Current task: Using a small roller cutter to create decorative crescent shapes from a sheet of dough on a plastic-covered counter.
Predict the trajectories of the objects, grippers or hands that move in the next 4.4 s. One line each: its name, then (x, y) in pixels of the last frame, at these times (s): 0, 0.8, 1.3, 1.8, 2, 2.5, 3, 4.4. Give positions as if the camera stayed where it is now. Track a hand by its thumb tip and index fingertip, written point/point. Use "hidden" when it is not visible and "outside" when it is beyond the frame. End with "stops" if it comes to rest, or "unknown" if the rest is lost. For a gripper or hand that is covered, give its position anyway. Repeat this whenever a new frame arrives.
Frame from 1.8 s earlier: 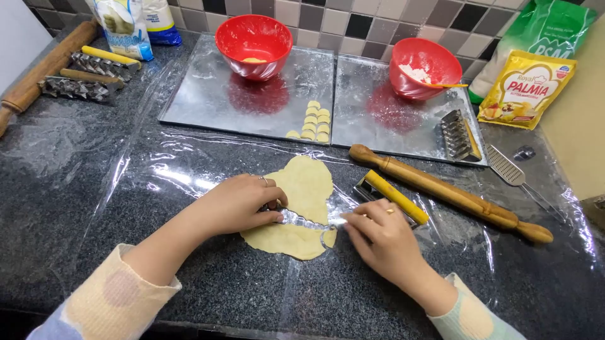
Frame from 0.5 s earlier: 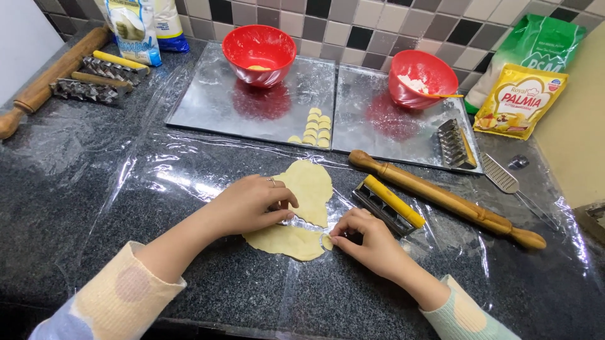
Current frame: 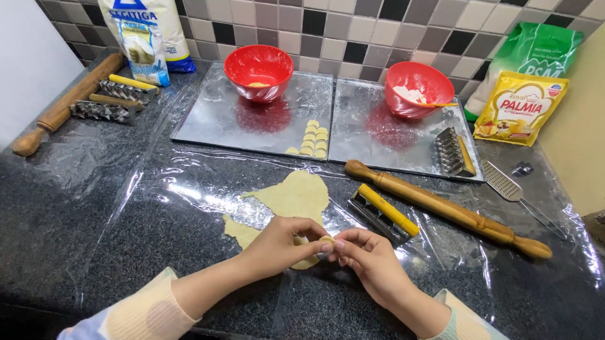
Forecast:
yellow-handled metal crescent cutter: (384, 213) (384, 213) (384, 213) (381, 210) (371, 214) (335, 248) (334, 248) (384, 208)
small dough crescent: (327, 241) (293, 143) stops
left hand: (331, 246)/(332, 245) (296, 138)/(294, 139) (297, 140)/(294, 141) (293, 153)/(292, 141) (280, 203)/(282, 197) (275, 219)/(274, 212) (276, 222)/(277, 214) (291, 243)/(292, 231)
right hand: (335, 244)/(334, 242) (328, 255)/(323, 255) (327, 261)/(321, 260) (370, 214)/(376, 186) (366, 220)/(365, 197) (335, 255)/(324, 235) (334, 253)/(322, 233) (376, 211)/(376, 194)

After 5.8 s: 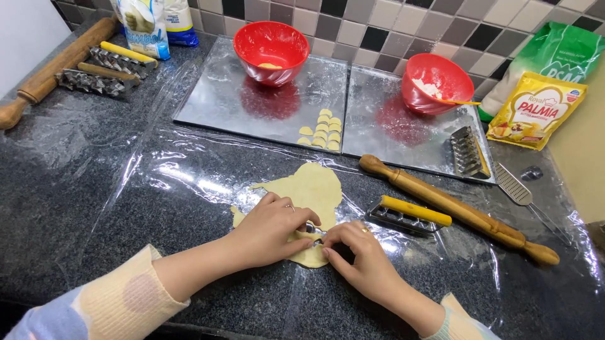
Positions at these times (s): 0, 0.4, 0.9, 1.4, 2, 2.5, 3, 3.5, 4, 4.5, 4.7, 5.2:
narrow strip of rolled dough: (304, 255) (304, 255) (304, 255) (304, 255) (303, 249) (246, 221) stops
small dough crescent: hidden hidden hidden hidden (325, 252) (325, 249) (330, 251) (335, 245) (344, 230) (328, 175) (322, 158) (312, 124)
left hand: (312, 243)/(315, 227) (313, 242)/(315, 227) (313, 243)/(316, 228) (313, 243)/(316, 228) (308, 243)/(319, 246) (320, 260)/(312, 257) (322, 263)/(311, 261) (331, 271)/(330, 252) (337, 266)/(343, 223) (326, 199)/(325, 193) (299, 125)/(291, 126) (315, 121)/(311, 120)
right hand: (323, 252)/(325, 250) (321, 252)/(325, 249) (328, 257)/(322, 256) (331, 259)/(325, 257) (332, 254)/(330, 247) (321, 260)/(319, 232) (322, 260)/(317, 237) (333, 251)/(328, 231) (359, 234)/(344, 211) (342, 256)/(347, 206) (342, 254)/(338, 214) (343, 248)/(334, 223)

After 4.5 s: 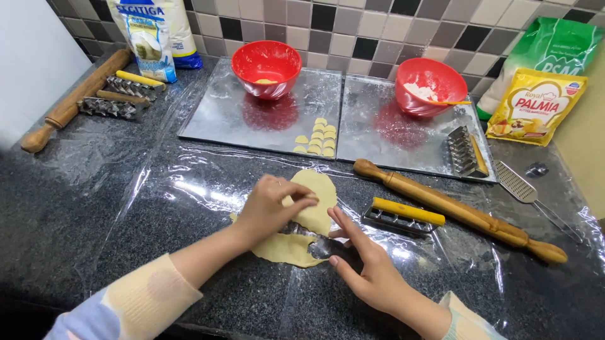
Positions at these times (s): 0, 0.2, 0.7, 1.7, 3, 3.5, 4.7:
narrow strip of rolled dough: (282, 249) (282, 249) (282, 249) (282, 249) (290, 257) (293, 252) (301, 266)
small dough crescent: (318, 180) (314, 164) (306, 133) (307, 134) (303, 132) stops
left hand: (316, 204)/(316, 198) (291, 135)/(285, 137) (310, 131)/(307, 130) (312, 132)/(308, 132) (307, 246)/(301, 237) (289, 252)/(280, 244) (280, 258)/(268, 249)
right hand: (333, 259)/(335, 210) (334, 257)/(328, 218) (334, 251)/(325, 227) (332, 252)/(320, 232) (316, 247)/(322, 246) (321, 266)/(323, 263) (320, 273)/(325, 273)

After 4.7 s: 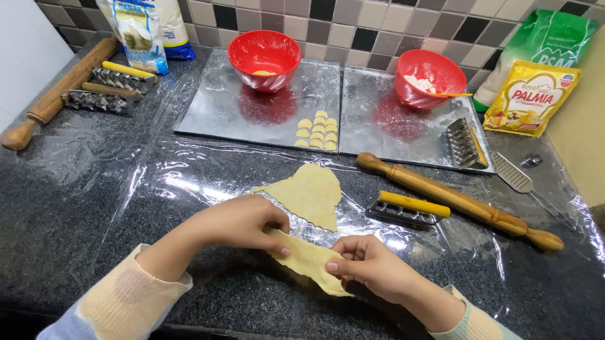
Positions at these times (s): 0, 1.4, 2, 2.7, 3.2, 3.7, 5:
yellow-handled metal crescent cutter: (408, 209) (408, 209) (408, 209) (408, 209) (408, 209) (399, 205) (332, 269)
left hand: (285, 253)/(272, 245) (301, 281)/(319, 281) (304, 274)/(316, 278) (311, 279)/(335, 265) (305, 329)/(336, 278) (302, 303)/(338, 243) (301, 250)/(317, 215)
right hand: (326, 268)/(331, 267) (341, 275)/(323, 273) (347, 278)/(327, 274) (362, 251)/(338, 237) (377, 228)/(358, 217) (390, 216)/(395, 187) (339, 277)/(331, 251)

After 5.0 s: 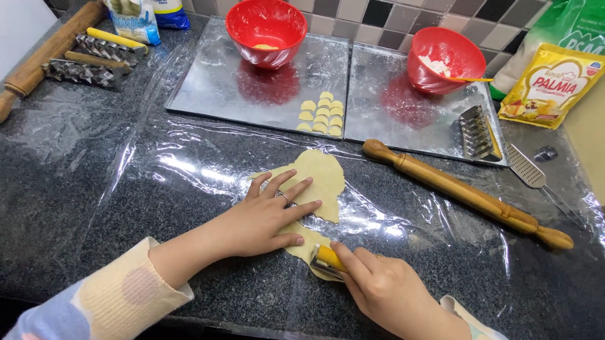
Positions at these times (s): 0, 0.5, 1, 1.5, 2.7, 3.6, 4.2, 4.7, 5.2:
yellow-handled metal crescent cutter: (336, 263) (372, 217) (395, 206) stops
small dough crescent: hidden (319, 256) (319, 256) (319, 256) (319, 257) (321, 259) (336, 250) (345, 238) (350, 231)
left hand: (303, 241)/(320, 205) (303, 239)/(313, 227) (313, 245)/(303, 235) (313, 245)/(305, 239) (312, 244)/(318, 224) (311, 254)/(320, 224) (316, 257)/(324, 245) unknown
right hand: (342, 270)/(335, 244) (374, 226)/(368, 199) (334, 246)/(334, 231) (332, 243)/(337, 241) (316, 257)/(319, 250) (321, 260)/(315, 250) (336, 248)/(334, 242) (343, 238)/(342, 228) (349, 232)/(348, 223)

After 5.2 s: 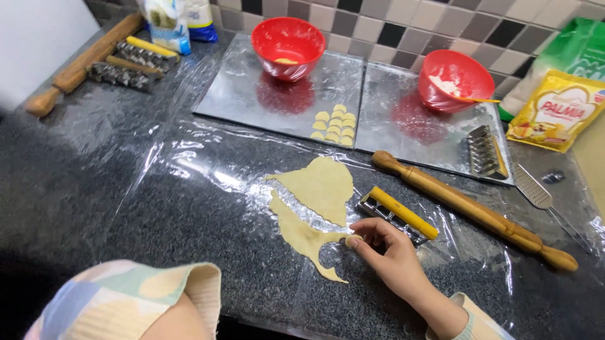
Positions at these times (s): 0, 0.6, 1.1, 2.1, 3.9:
small dough crescent: (351, 240) (335, 172) (323, 121) (323, 107) (314, 113)
left hand: outside/(420, 337) (358, 219)/(358, 214) (321, 121)/(325, 117) (321, 101)/(321, 101) (437, 248)/(410, 304)
right hand: (350, 241)/(349, 231) (364, 238)/(359, 210) (361, 240)/(363, 199) (354, 241)/(343, 217) (369, 240)/(363, 227)

